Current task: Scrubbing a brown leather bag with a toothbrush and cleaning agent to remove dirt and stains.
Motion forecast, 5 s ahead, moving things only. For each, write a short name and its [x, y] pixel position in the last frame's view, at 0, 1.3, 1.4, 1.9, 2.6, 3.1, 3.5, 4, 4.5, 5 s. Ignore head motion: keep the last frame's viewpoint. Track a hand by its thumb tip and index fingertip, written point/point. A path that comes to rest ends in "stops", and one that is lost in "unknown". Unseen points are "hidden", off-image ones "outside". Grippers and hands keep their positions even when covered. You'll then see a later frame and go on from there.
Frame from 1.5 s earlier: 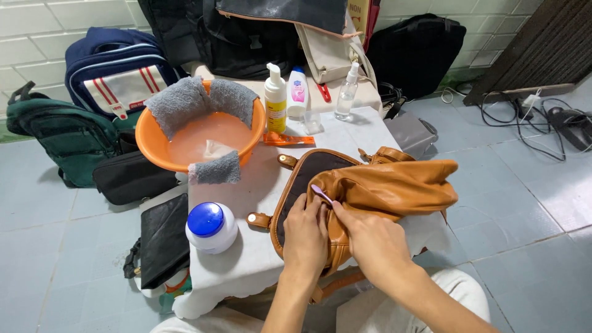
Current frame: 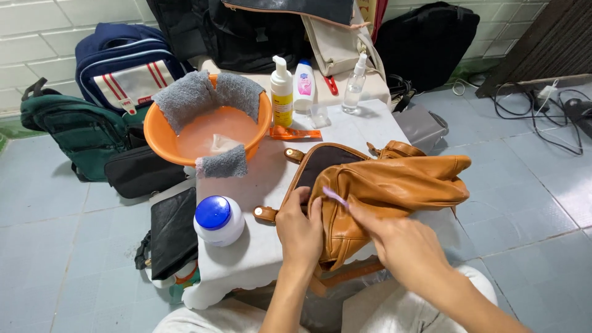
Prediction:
brown leather bag: [375, 197] [371, 200] [370, 203] [369, 200] [365, 193] [366, 191] [367, 194] [367, 194] [367, 193] [364, 190]
purple and white toothbrush: [346, 204] [363, 258] [362, 262] [353, 291] [340, 203] [328, 202] [337, 242] [331, 231] [324, 226] [331, 199]
left hand: [317, 202]/[309, 194] [303, 199]/[303, 202] [304, 200]/[303, 202] [302, 199]/[302, 202] [329, 245]/[294, 224] [328, 245]/[304, 245] [326, 247]/[302, 244] stops
right hand: [376, 235]/[356, 209] [391, 296]/[369, 258] [394, 308]/[370, 268] [380, 324]/[360, 296] [365, 227]/[345, 206] [354, 221]/[335, 199] [370, 269]/[341, 238] [358, 257]/[338, 230] [348, 250]/[327, 217] [353, 227]/[331, 199]

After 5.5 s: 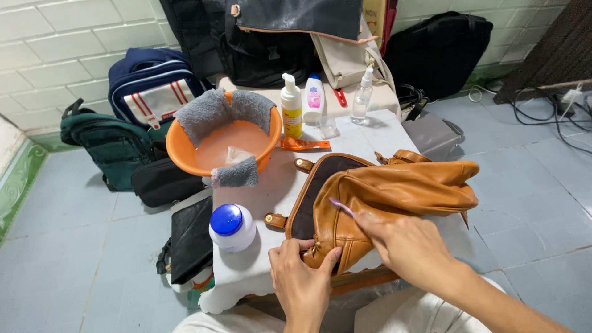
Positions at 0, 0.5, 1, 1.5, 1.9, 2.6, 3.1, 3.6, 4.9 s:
brown leather bag: [377, 201] [378, 204] [377, 197] [376, 202] [377, 202] [376, 203] [378, 203] [381, 207] [382, 212]
purple and white toothbrush: [352, 215] [353, 215] [340, 197] [343, 252] [337, 238] [357, 269] [353, 269] [364, 267] [355, 295]
left hand: [338, 254]/[311, 252] [339, 255]/[311, 253] [338, 253]/[311, 251] [337, 256]/[312, 255] [337, 256]/[312, 254] [337, 258]/[313, 255] [332, 266]/[312, 249] [335, 265]/[310, 247] [335, 271]/[314, 246]
right hand: [376, 243]/[356, 225] [373, 244]/[359, 220] [358, 225]/[341, 193] [373, 285]/[351, 245] [360, 270]/[344, 229] [386, 304]/[370, 267] [383, 306]/[362, 269] [390, 307]/[374, 268] [376, 330]/[363, 299]

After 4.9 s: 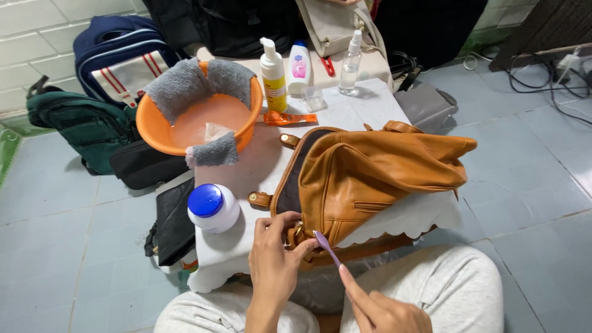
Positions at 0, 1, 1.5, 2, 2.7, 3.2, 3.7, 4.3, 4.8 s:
brown leather bag: [366, 181] [370, 181] [376, 168] [370, 173] [348, 173] [339, 174] [338, 172] [333, 170] [329, 170]
purple and white toothbrush: [339, 265] [437, 180] [477, 122] [419, 146] [383, 171] [386, 156] [377, 175] [319, 206] [330, 211]
left hand: [318, 243]/[297, 218] [341, 234]/[311, 212] [324, 233]/[314, 212] [352, 213]/[333, 185] [327, 207]/[297, 169] [325, 204]/[292, 169] [322, 204]/[289, 168] [316, 207]/[280, 167] [317, 205]/[275, 167]
right hand: [359, 296]/[347, 267] [431, 205]/[444, 180] [452, 158]/[459, 144] [421, 177]/[414, 150] [392, 194]/[396, 203] [397, 176]/[404, 184] [389, 196]/[396, 198] [332, 214]/[347, 221] [346, 220]/[363, 226]

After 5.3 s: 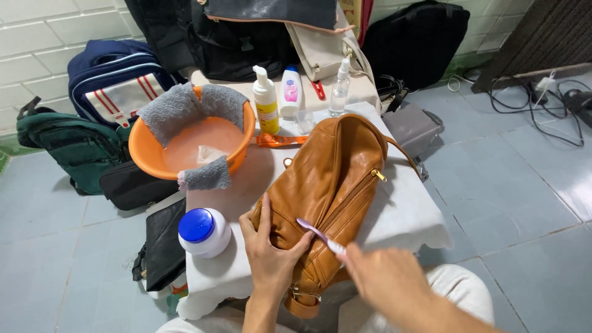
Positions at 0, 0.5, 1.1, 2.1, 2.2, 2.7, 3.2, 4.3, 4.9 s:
brown leather bag: [322, 199] [326, 194] [328, 197] [354, 197] [354, 194] [348, 194] [347, 200] [352, 198] [347, 202]
purple and white toothbrush: [329, 243] [315, 201] [402, 114] [451, 148] [462, 150] [424, 194] [383, 237] [368, 204] [369, 199]
left hand: [312, 235]/[268, 194] [291, 230]/[253, 199] [300, 233]/[265, 195] [358, 195]/[326, 145] [361, 203]/[329, 147] [366, 210]/[326, 151] [365, 218]/[325, 157] [365, 220]/[326, 160] [358, 222]/[318, 157]
right hand: [345, 251]/[361, 258] [325, 212]/[341, 222] [381, 142]/[411, 161] [423, 172]/[430, 183] [436, 169]/[447, 188] [429, 226]/[428, 223] [399, 255]/[402, 261] [381, 224]/[384, 228] [376, 220]/[381, 227]

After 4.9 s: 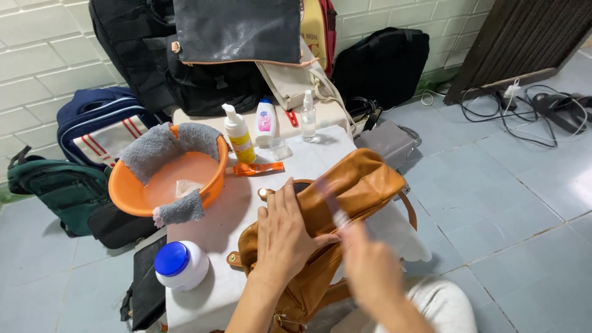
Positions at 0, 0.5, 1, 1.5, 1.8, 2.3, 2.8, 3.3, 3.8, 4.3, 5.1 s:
brown leather bag: [318, 221] [317, 218] [317, 220] [310, 213] [308, 196] [279, 198] [282, 217] [305, 233] [311, 236] [316, 232] [326, 231]
purple and white toothbrush: [339, 216] [338, 246] [404, 152] [429, 91] [419, 82] [323, 153] [310, 240] [393, 246] [408, 208] [400, 241] [379, 289]
left hand: [332, 239]/[286, 180] [334, 235]/[285, 182] [318, 227]/[286, 201] [308, 222]/[255, 192] [279, 222]/[241, 197] [196, 227]/[215, 195] [212, 221]/[227, 219] [267, 228]/[278, 227] [256, 229]/[273, 242] [253, 226]/[270, 239] [299, 216]/[309, 225]
right hand: [348, 236]/[354, 242] [351, 261]/[360, 269] [400, 169]/[387, 188] [413, 150]/[412, 153] [394, 149]/[394, 146] [300, 223]/[306, 230] [313, 269]/[311, 284] [425, 269]/[417, 265] [425, 240]/[418, 244] [425, 269]/[418, 271] [415, 306]/[415, 306]

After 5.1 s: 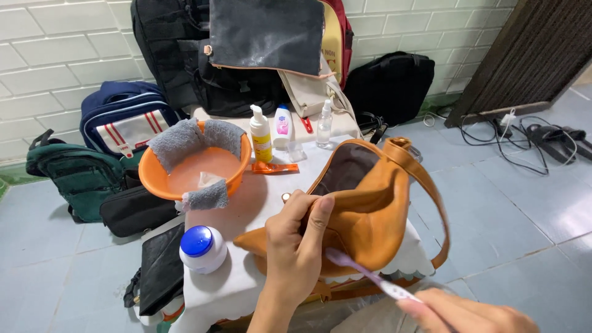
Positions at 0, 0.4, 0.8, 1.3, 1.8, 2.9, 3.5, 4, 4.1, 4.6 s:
brown leather bag: [350, 217] [346, 216] [347, 225] [345, 224] [349, 227] [360, 228] [356, 230] [347, 227] stops
purple and white toothbrush: [384, 285] [421, 270] [400, 289] [381, 255] [373, 229] [382, 253] [424, 231] [437, 230] [429, 232] [403, 241]
left hand: [327, 202]/[333, 212] [326, 205]/[331, 218] [301, 204]/[314, 212] [300, 208]/[315, 219] [303, 212]/[314, 235] [351, 230]/[358, 235] [322, 221]/[326, 237] [305, 218]/[312, 235] [302, 219]/[311, 235] [292, 216]/[306, 229]
right hand: [417, 302]/[416, 303] [454, 294]/[444, 296] [425, 305]/[425, 304] [411, 273]/[410, 266] [406, 238]/[405, 234] [418, 258]/[431, 263] [455, 237]/[448, 242] [453, 248]/[452, 246] [443, 257]/[436, 253] [416, 265]/[412, 272]

